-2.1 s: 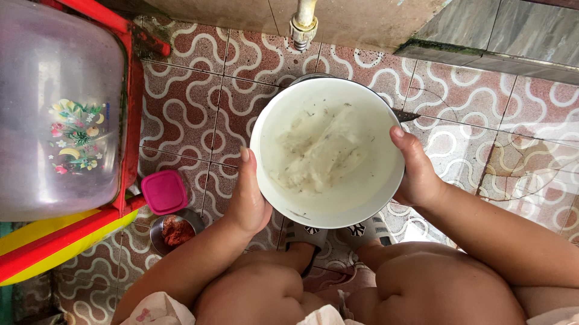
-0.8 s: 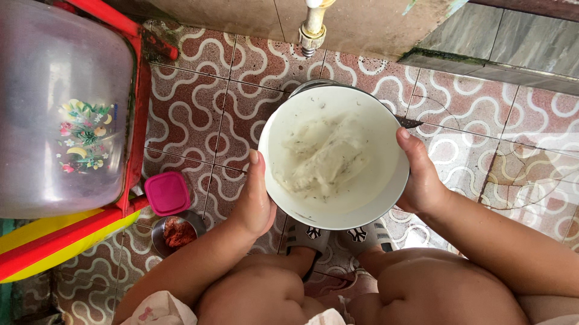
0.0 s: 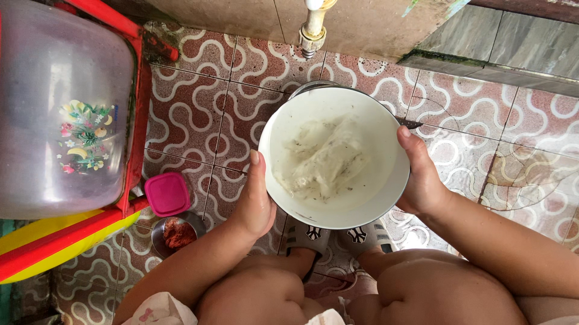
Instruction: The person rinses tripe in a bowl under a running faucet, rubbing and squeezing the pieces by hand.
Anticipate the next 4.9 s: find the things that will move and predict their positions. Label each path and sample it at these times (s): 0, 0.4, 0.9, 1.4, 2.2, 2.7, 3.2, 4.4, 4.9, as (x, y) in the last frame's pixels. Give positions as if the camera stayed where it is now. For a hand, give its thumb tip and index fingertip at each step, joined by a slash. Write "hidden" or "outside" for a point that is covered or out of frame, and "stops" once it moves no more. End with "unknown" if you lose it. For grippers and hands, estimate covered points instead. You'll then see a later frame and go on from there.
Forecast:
white enamel bowl: (333, 158) (334, 157) (334, 157) (334, 157) (333, 156) (334, 156) (334, 157) (333, 156) (319, 126)
pale tripe pieces: (324, 159) (324, 157) (325, 158) (324, 156) (324, 151) (325, 148) (324, 149) (323, 148) (317, 127)
left hand: (257, 158)/(297, 142) (257, 156)/(295, 139) (255, 152)/(292, 141) (257, 148)/(295, 146) (255, 144)/(297, 152) (255, 151)/(298, 159) (254, 147)/(305, 159) (253, 144)/(305, 159) (261, 63)/(256, 2)
right hand: (407, 125)/(359, 134) (406, 121)/(357, 133) (406, 122)/(357, 132) (404, 122)/(359, 131) (405, 122)/(358, 133) (404, 124)/(358, 133) (405, 121)/(361, 132) (399, 122)/(357, 133) (367, 140)/(351, 111)

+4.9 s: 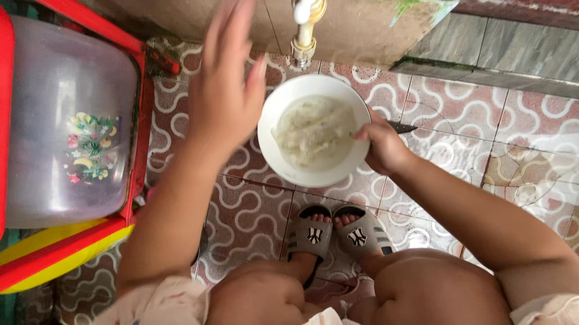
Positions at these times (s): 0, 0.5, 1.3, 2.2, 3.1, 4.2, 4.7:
white enamel bowl: (314, 131) (308, 114) (304, 122) (308, 120) (315, 119) (359, 127) (307, 117)
pale tripe pieces: (312, 132) (304, 115) (324, 113) (321, 112) (311, 127) (350, 131) (312, 127)
white faucet handle: (303, 11) hidden hidden hidden hidden (332, 4) (332, 4)
right hand: (360, 142)/(344, 116) (345, 126)/(336, 100) (344, 134)/(335, 109) (348, 129)/(338, 104) (354, 130)/(344, 102) (401, 130)/(382, 111) (346, 121)/(337, 103)

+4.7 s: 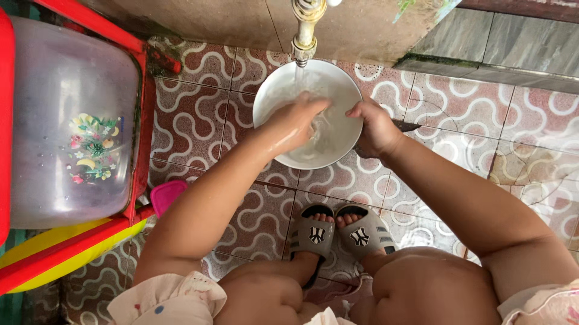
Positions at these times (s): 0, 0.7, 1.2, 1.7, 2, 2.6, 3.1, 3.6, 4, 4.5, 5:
white enamel bowl: (308, 115) (312, 109) (315, 111) (314, 113) (314, 113) (309, 125) (311, 125) (313, 124) (313, 126) (315, 125) (316, 135)
pale tripe pieces: (313, 125) (312, 119) (314, 118) (310, 122) (321, 127) (319, 136) (328, 119) (330, 132) (325, 140) (328, 123) (333, 143)
left hand: (306, 127)/(330, 99) (300, 111)/(329, 78) (278, 60)/(290, 54) (311, 9)/(304, 36) (313, 97)/(297, 83) (317, 122)/(323, 112) (309, 120)/(326, 94) (310, 149)/(327, 108) (316, 143)/(317, 133) (307, 129)/(311, 121) (327, 176)/(338, 120)
right hand: (347, 118)/(338, 100) (350, 117)/(339, 97) (358, 116)/(340, 100) (356, 119)/(336, 103) (354, 120)/(342, 100) (354, 131)/(341, 101) (357, 130)/(343, 103) (360, 130)/(346, 104) (358, 131)/(344, 101) (359, 130)/(344, 103) (363, 141)/(348, 110)

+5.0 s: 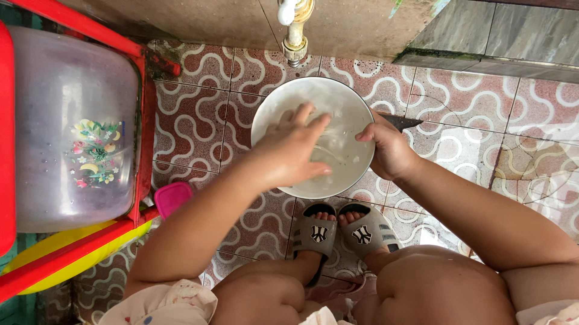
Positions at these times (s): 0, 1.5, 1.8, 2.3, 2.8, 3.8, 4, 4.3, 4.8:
white enamel bowl: (313, 138) (315, 140) (315, 140) (316, 144) (318, 140) (322, 143) (324, 140) (327, 146) (323, 153)
pale tripe pieces: (328, 146) (325, 143) (335, 153) (333, 152) (327, 143) (321, 142) (321, 146) (321, 152) (300, 165)
left hand: (323, 181)/(333, 124) (300, 146)/(305, 139) (321, 183)/(340, 133) (313, 148)/(321, 142) (309, 145)/(308, 141) (301, 131)/(303, 136) (262, 121)/(271, 108) (269, 140)/(296, 131) (262, 157)/(289, 141)
right hand: (359, 143)/(344, 112) (366, 144)/(351, 117) (366, 147)/(351, 117) (365, 147)/(349, 117) (368, 146)/(352, 115) (371, 146)/(355, 117) (374, 144)/(357, 116) (375, 144)/(358, 119) (298, 201)/(293, 143)

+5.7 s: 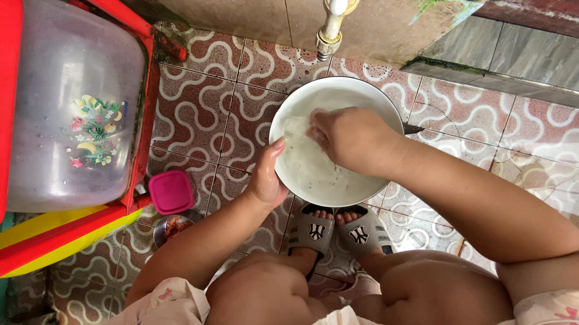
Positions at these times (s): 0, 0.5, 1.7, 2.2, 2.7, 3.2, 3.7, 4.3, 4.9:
pale tripe pieces: (309, 144) (322, 153) (315, 140) (311, 151) (312, 146) (315, 139) (315, 145) (314, 148) (317, 157)
right hand: (317, 135)/(322, 134) (317, 131)/(330, 133) (314, 141)/(329, 136) (319, 168)/(306, 123) (327, 145)/(335, 147) (334, 141)/(322, 120) (325, 152)/(329, 130) (328, 157)/(321, 159) (331, 151)/(339, 148)

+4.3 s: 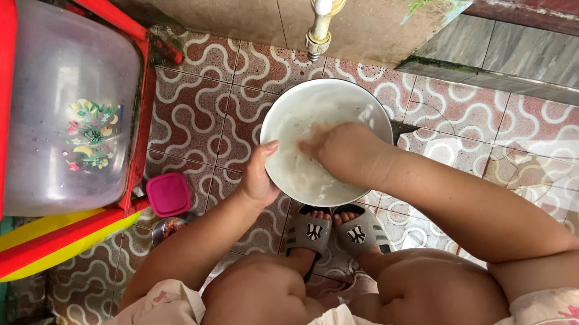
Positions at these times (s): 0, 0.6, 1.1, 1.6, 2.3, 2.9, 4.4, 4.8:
left hand: (276, 145)/(296, 131) (274, 141)/(293, 127) (273, 145)/(294, 126) (274, 146)/(294, 130) (277, 145)/(299, 133) (279, 145)/(299, 132) (281, 151)/(298, 134) (279, 160)/(295, 146)
right hand: (321, 156)/(314, 158) (324, 149)/(332, 147) (335, 163)/(307, 130) (309, 150)/(311, 151) (311, 154)/(329, 155) (313, 148)/(323, 147) (338, 164)/(310, 125) (304, 182)/(306, 158)

